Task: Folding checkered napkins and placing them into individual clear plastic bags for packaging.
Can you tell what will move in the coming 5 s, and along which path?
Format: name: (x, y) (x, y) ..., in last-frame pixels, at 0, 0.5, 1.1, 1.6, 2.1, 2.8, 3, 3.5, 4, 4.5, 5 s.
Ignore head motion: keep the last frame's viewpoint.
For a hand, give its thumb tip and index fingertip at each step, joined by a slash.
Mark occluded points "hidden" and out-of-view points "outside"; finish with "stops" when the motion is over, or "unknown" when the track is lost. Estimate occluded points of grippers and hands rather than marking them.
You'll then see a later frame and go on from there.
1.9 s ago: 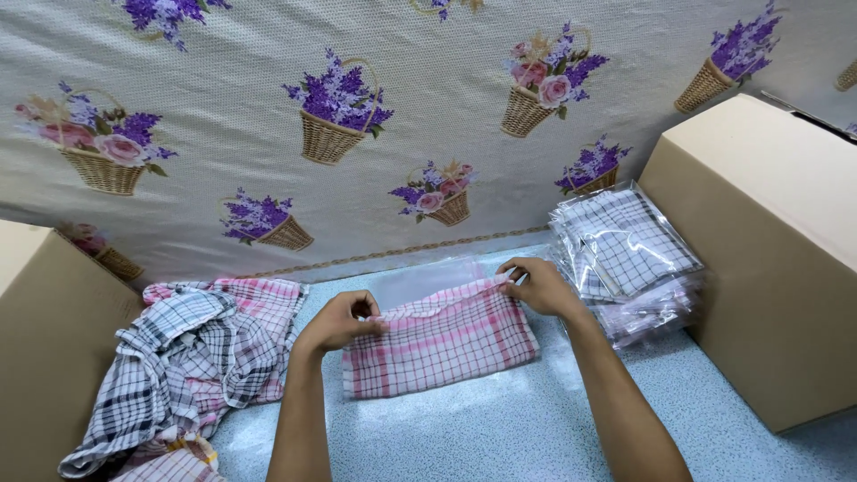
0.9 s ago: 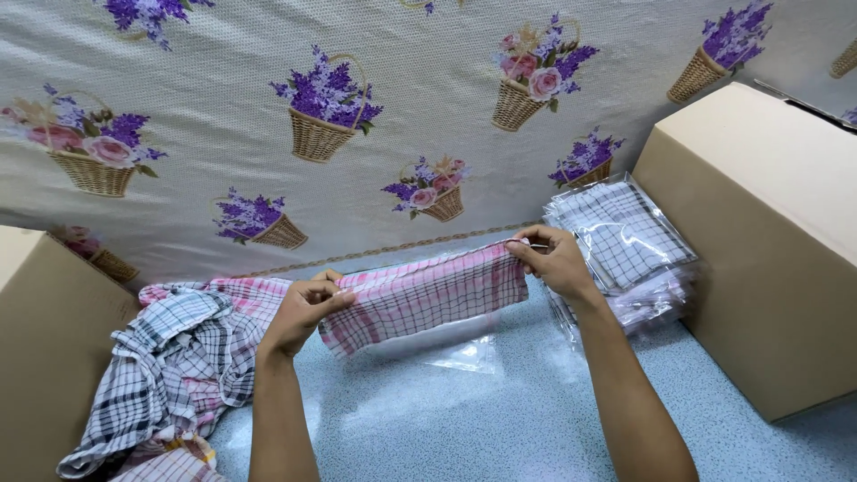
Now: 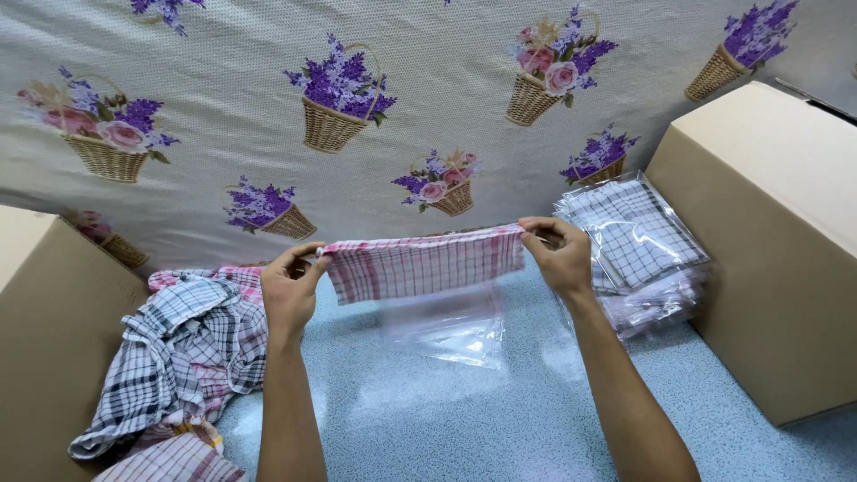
pink checkered napkin: (423, 265) (449, 321) (446, 323) (446, 323) (446, 323) (446, 323) (446, 323) (438, 324) (412, 318) stops
left hand: (334, 259)/(326, 248) (382, 334)/(384, 302) (448, 316)/(441, 289) (448, 322)/(420, 292) (435, 306)/(420, 275) (441, 329)/(421, 297) (443, 326)/(450, 309) (518, 349)/(516, 347) (470, 341)/(460, 305) (475, 346)/(474, 319) (467, 341)/(471, 334)
right hand: (521, 235)/(524, 226) (532, 297)/(530, 292) (442, 307)/(449, 286) (481, 296)/(508, 275) (462, 296)/(464, 270) (505, 298)/(517, 268) (509, 298)/(515, 277) (518, 294)/(517, 277) (484, 288)/(483, 274) (484, 298)/(478, 295) (500, 302)/(480, 289)

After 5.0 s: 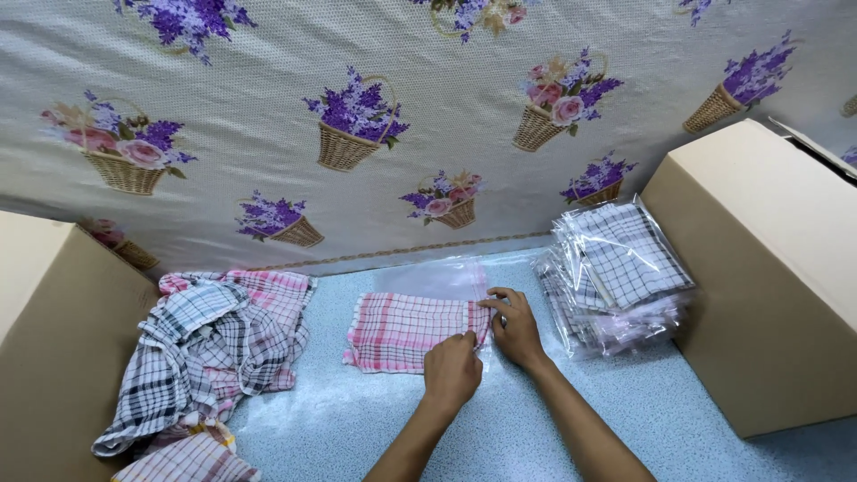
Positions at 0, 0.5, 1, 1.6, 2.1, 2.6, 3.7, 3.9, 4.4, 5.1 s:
pink checkered napkin: (418, 333) (425, 325) (404, 310) (438, 314) (463, 341) (459, 344) (454, 352) (453, 353) (444, 278) (449, 324)
left hand: (466, 355)/(470, 348) (422, 316)/(436, 315) (376, 291)/(380, 284) (445, 343)/(450, 337) (420, 330)/(419, 323) (433, 319)/(433, 317) (422, 352)/(419, 321) (417, 342)/(414, 319) (419, 295)/(424, 302) (412, 335)/(410, 322)
right hand: (498, 317)/(480, 304) (486, 314)/(483, 311) (453, 284)/(449, 283) (505, 311)/(501, 312) (484, 305)/(477, 301) (467, 318)/(461, 307) (470, 325)/(462, 307) (472, 326)/(464, 315) (489, 290)/(480, 294) (467, 321)/(462, 289)

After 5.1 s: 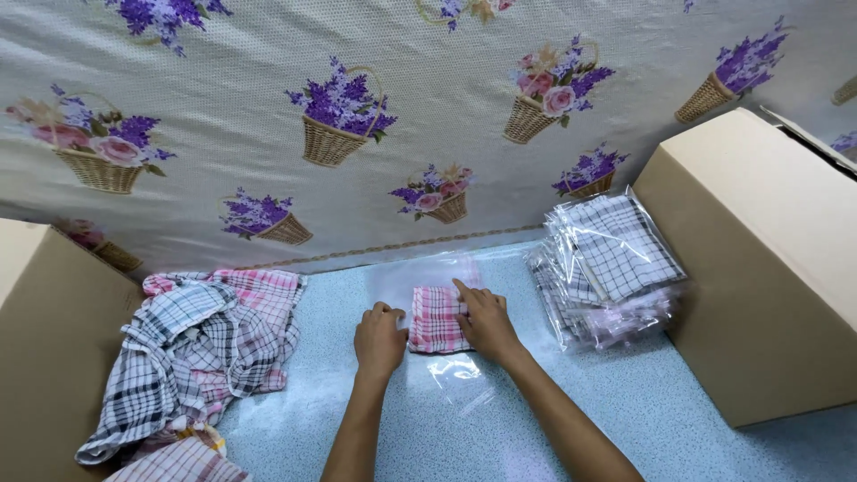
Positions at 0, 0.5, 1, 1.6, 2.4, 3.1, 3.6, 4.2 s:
pink checkered napkin: (441, 320) (470, 301) (485, 304) (478, 289) (437, 329) (462, 343) (476, 345) (463, 329)
clear plastic bag: (449, 359) (441, 332) (415, 305) (423, 299) (429, 296) (424, 287) (435, 281) (447, 286)
left hand: (404, 332)/(402, 318) (402, 315)/(400, 304) (379, 303)/(369, 286) (426, 321)/(425, 315) (427, 318)/(426, 314) (437, 315)/(437, 314) (456, 317)/(458, 313) (467, 313)/(401, 289)
right hand: (460, 317)/(454, 284) (498, 302)/(496, 293) (486, 305)/(493, 297) (490, 300)/(484, 293) (446, 340)/(435, 333) (458, 315)/(454, 310) (467, 319)/(473, 303) (474, 298)/(490, 285)

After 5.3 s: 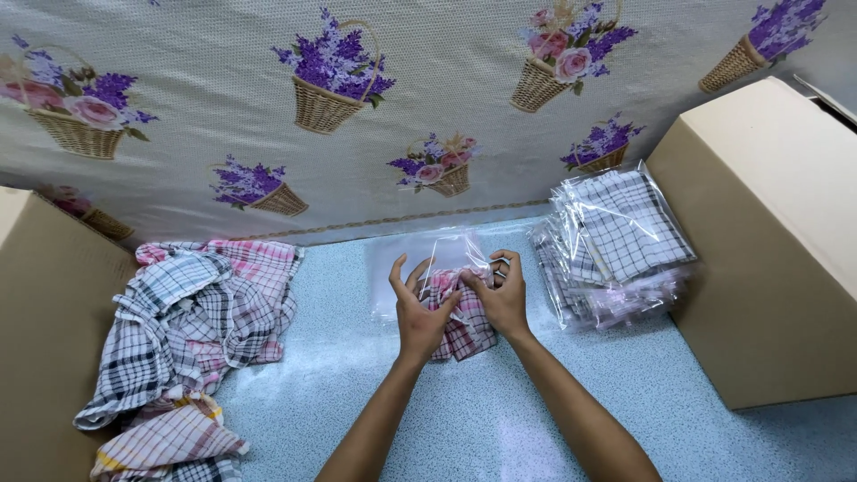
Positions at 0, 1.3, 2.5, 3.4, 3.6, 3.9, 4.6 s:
pink checkered napkin: (458, 315) (462, 302) (458, 301) (454, 307) (463, 314) (461, 309) (472, 302)
clear plastic bag: (446, 268) (454, 260) (454, 243) (448, 262) (453, 262) (447, 251) (456, 239)
left hand: (457, 298)/(406, 258) (447, 298)/(399, 255) (428, 283)/(417, 265) (427, 282)/(395, 264) (443, 284)/(408, 262) (444, 288)/(409, 264) (455, 296)/(434, 279)
right hand: (465, 274)/(493, 259) (482, 263)/(492, 261) (485, 265)/(496, 258) (480, 269)/(486, 262) (491, 268)/(501, 259) (476, 278)/(487, 260) (499, 261)/(515, 250)

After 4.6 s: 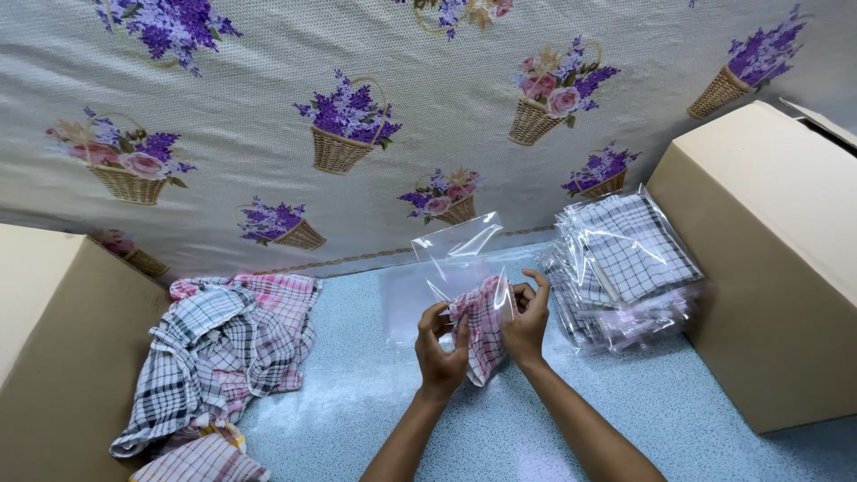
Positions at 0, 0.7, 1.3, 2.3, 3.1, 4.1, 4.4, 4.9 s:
pink checkered napkin: (481, 325) (469, 324) (462, 314) (479, 319) (469, 311) (441, 319) stops
clear plastic bag: (463, 265) (458, 276) (457, 264) (464, 263) (465, 265) (443, 287) stops
left hand: (464, 320)/(444, 304) (444, 310)/(426, 285) (433, 310)/(424, 286) (465, 317)/(437, 288) (443, 304)/(426, 285) (410, 308)/(408, 299) (411, 320)/(418, 304) (413, 320)/(416, 301)
right hand: (505, 285)/(520, 274) (492, 291)/(490, 278) (482, 291)/(499, 273) (500, 279)/(510, 266) (501, 292)/(489, 273) (471, 323)/(463, 306) (469, 326)/(464, 307) (468, 318)/(464, 300)

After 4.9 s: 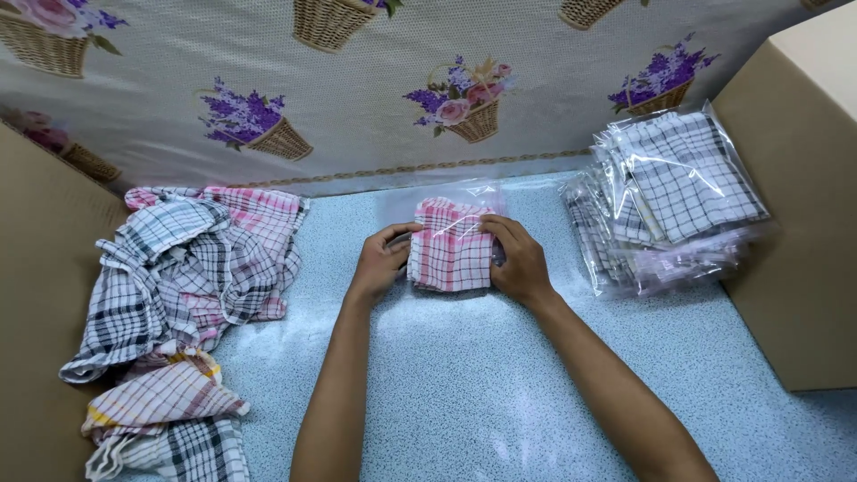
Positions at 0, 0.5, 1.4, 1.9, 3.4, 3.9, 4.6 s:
pink checkered napkin: (450, 246) (451, 247) (450, 245) (443, 243) (457, 219) (459, 236) (451, 275)
clear plastic bag: (454, 218) (454, 220) (450, 225) (446, 225) (459, 263) (463, 267) (452, 293)
left hand: (417, 250)/(422, 228) (421, 246)/(422, 229) (425, 253)/(417, 227) (415, 245)/(415, 230) (431, 235)/(415, 235) (430, 234)/(419, 221) (432, 227)/(428, 227)
right hand: (481, 252)/(479, 231) (480, 250)/(481, 230) (480, 247)/(481, 230) (484, 246)/(481, 229) (500, 235)/(512, 191) (506, 233)/(507, 208) (497, 244)/(499, 237)

